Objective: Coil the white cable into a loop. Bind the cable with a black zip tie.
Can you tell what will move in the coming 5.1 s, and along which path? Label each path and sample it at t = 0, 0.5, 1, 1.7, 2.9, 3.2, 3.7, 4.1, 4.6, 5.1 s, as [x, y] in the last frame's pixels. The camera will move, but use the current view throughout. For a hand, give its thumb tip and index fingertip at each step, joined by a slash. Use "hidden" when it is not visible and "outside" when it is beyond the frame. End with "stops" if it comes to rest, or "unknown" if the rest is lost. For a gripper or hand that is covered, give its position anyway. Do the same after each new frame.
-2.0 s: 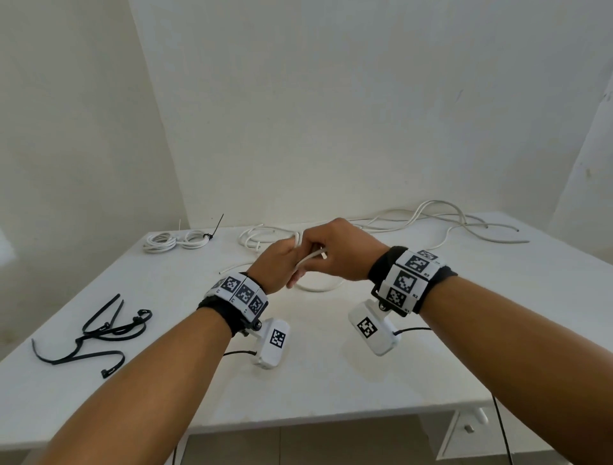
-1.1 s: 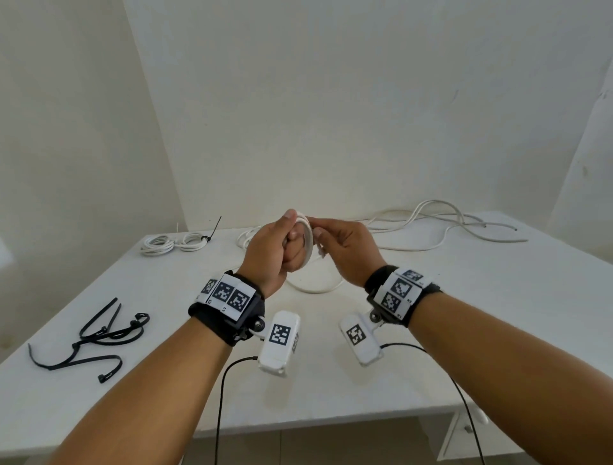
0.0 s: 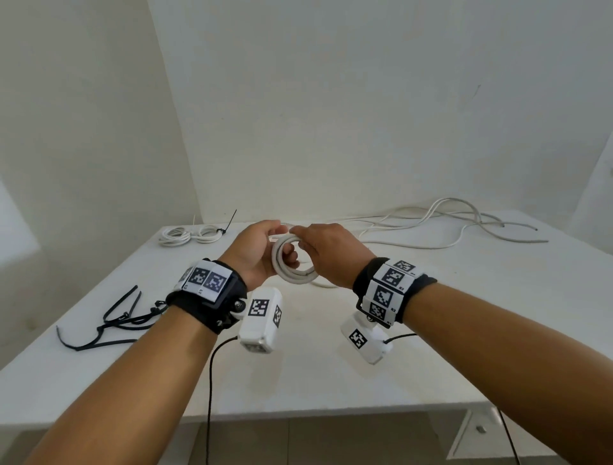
white cable: [292, 260] [219, 268] [95, 300] [100, 311] [311, 283] [320, 276] [316, 277] [312, 271] [309, 276] [318, 286]
black zip tie: [120, 342] [120, 342] [120, 342] [135, 309] [307, 257] [315, 248] [308, 242] [302, 243] [310, 237] [331, 254]
left hand: [279, 225]/[288, 231] [217, 236]/[215, 244] [92, 264]/[69, 284] [99, 273]/[75, 293] [307, 253]/[308, 264] [319, 257]/[317, 261] [314, 244]/[314, 250] [303, 240]/[307, 249] [306, 246]/[308, 255] [326, 246]/[331, 255]
right hand: [301, 241]/[292, 233] [217, 244]/[224, 248] [149, 315]/[160, 321] [156, 300]/[154, 305] [313, 273]/[310, 247] [314, 287]/[321, 273] [318, 261]/[322, 265] [320, 253]/[326, 265] [310, 242]/[312, 230] [327, 241]/[326, 247]

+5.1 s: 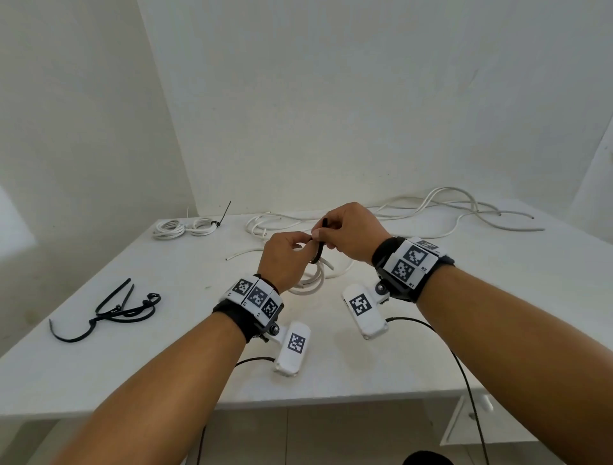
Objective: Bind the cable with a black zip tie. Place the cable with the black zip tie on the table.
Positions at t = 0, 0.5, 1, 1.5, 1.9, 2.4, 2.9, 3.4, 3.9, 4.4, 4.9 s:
white cable: [308, 276] [305, 265] [302, 265] [304, 272] [306, 275] [308, 278] [290, 278] [235, 281] [164, 263] [164, 249] [169, 240]
black zip tie: [320, 244] [312, 238] [311, 243] [318, 248] [316, 250] [307, 245] [292, 234] [242, 246] [167, 231] [167, 222] [179, 226]
left hand: [316, 236]/[321, 245] [301, 231]/[309, 234] [300, 231]/[304, 238] [309, 235]/[315, 243] [310, 239]/[318, 251] [298, 240]/[312, 260] [298, 246]/[291, 254] [249, 262]/[241, 260] [157, 241]/[172, 242] [164, 238]/[170, 232] [171, 245]/[171, 240]
right hand: [316, 231]/[316, 237] [324, 212]/[324, 206] [312, 226]/[307, 230] [314, 230]/[315, 233] [309, 229]/[311, 239] [318, 217]/[318, 224] [289, 226]/[289, 241] [243, 233]/[244, 246] [211, 293]/[240, 275] [209, 298]/[248, 256] [209, 302]/[252, 257]

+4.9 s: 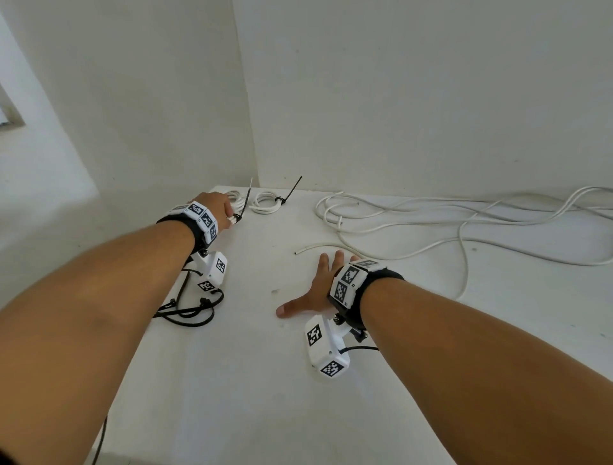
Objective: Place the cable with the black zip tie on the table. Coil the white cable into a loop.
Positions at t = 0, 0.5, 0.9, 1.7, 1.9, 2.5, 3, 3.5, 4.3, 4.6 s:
black zip tie: [243, 205] [242, 215] [244, 220] stops
white cable: [465, 283] [465, 283] [476, 289] [426, 236] [452, 241] [437, 314] [479, 319] [498, 299] [497, 313] [467, 303]
left hand: [231, 225]/[232, 219] [230, 218]/[229, 220] [308, 249]/[303, 246] [364, 223]/[368, 244] [413, 229]/[415, 255] [390, 194]/[408, 216] [427, 259]/[411, 287] [447, 251]/[438, 294] [454, 187]/[453, 223] [429, 216]/[427, 245]
right hand: [276, 314]/[325, 254] [284, 315]/[324, 253] [291, 310]/[326, 257] [426, 231]/[416, 240] [437, 229]/[425, 242] [408, 287]/[404, 297] [441, 290]/[444, 299] [467, 250]/[468, 247] [420, 275]/[420, 309] [412, 302]/[416, 315]

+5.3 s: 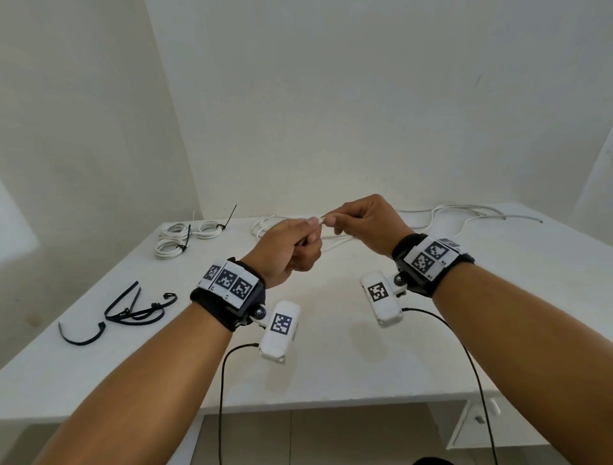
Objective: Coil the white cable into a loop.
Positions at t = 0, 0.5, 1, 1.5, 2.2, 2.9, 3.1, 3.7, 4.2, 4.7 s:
white cable: [321, 224] [310, 212] [300, 248] [316, 253] [319, 238] [302, 228] [307, 245] [321, 236] [318, 226] [296, 214]
left hand: [313, 218]/[306, 240] [306, 186]/[315, 196] [301, 195]/[313, 216] [314, 232]/[314, 268] [315, 213]/[314, 240] [311, 199]/[313, 219] [314, 217]/[310, 238] [320, 216]/[317, 244] [308, 193]/[321, 207] [276, 181]/[290, 189]
right hand: [326, 216]/[327, 226] [317, 221]/[327, 257] [311, 266]/[312, 274] [319, 244]/[321, 242] [324, 213]/[325, 220] [308, 258]/[305, 271] [312, 259]/[314, 266] [332, 221]/[335, 225] [335, 218]/[335, 241] [321, 241]/[316, 247]

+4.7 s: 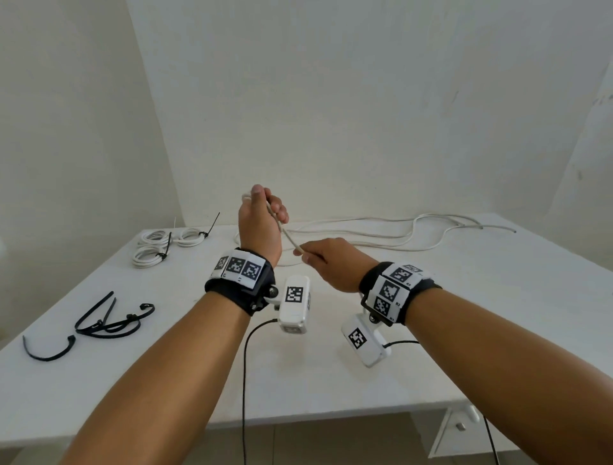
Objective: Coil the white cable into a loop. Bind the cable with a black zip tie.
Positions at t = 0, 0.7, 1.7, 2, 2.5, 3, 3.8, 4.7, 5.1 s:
white cable: [279, 223] [305, 261] [302, 225] [308, 244] [290, 257] [284, 258] [166, 276] [105, 294] [200, 286]
black zip tie: [127, 320] [127, 320] [127, 320] [127, 320] [127, 320] [127, 320] hidden [152, 289] [201, 252]
left hand: [258, 190]/[272, 198] [310, 246]/[297, 275] [288, 206]/[274, 232] [298, 214]/[299, 245] [279, 213]/[288, 232] [275, 218]/[288, 235] [163, 245]/[149, 259] [93, 267]/[73, 284] [197, 256]/[182, 267]
right hand: [303, 250]/[298, 256] [312, 257]/[318, 255] [309, 227]/[294, 207] [323, 228]/[307, 216] [293, 241]/[283, 222] [287, 242]/[294, 243] [162, 273]/[182, 262] [168, 282]/[174, 285] [213, 238]/[215, 238]

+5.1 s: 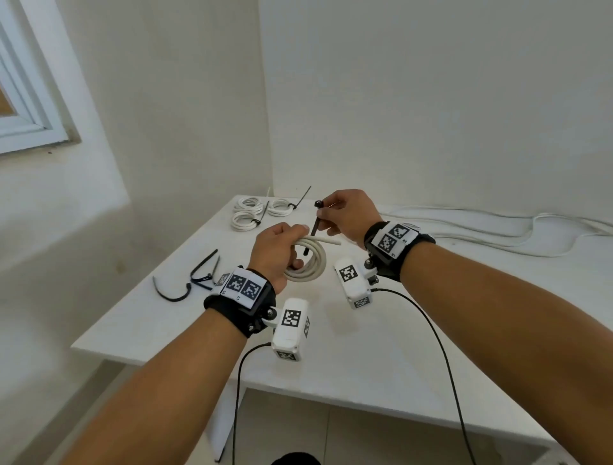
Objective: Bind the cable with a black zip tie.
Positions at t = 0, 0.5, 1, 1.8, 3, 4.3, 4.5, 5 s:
white cable: [306, 259] [370, 272] [376, 258] [370, 267] [401, 265] [396, 262] [393, 261] [387, 258]
black zip tie: [314, 226] [384, 254] [391, 243] [397, 249] [421, 245] [429, 230] [425, 234] [415, 243]
left hand: [305, 229]/[292, 238] [372, 241]/[366, 251] [375, 229]/[369, 237] [368, 240]/[367, 251] [395, 233]/[398, 249] [391, 229]/[398, 237] [388, 229]/[394, 233] [382, 226]/[385, 232]
right hand: [319, 213]/[321, 212] [373, 229]/[378, 224] [374, 256]/[393, 255] [406, 235]/[406, 238] [411, 225]/[411, 220] [422, 212]/[431, 202] [417, 215]/[415, 212] [408, 226]/[406, 233]

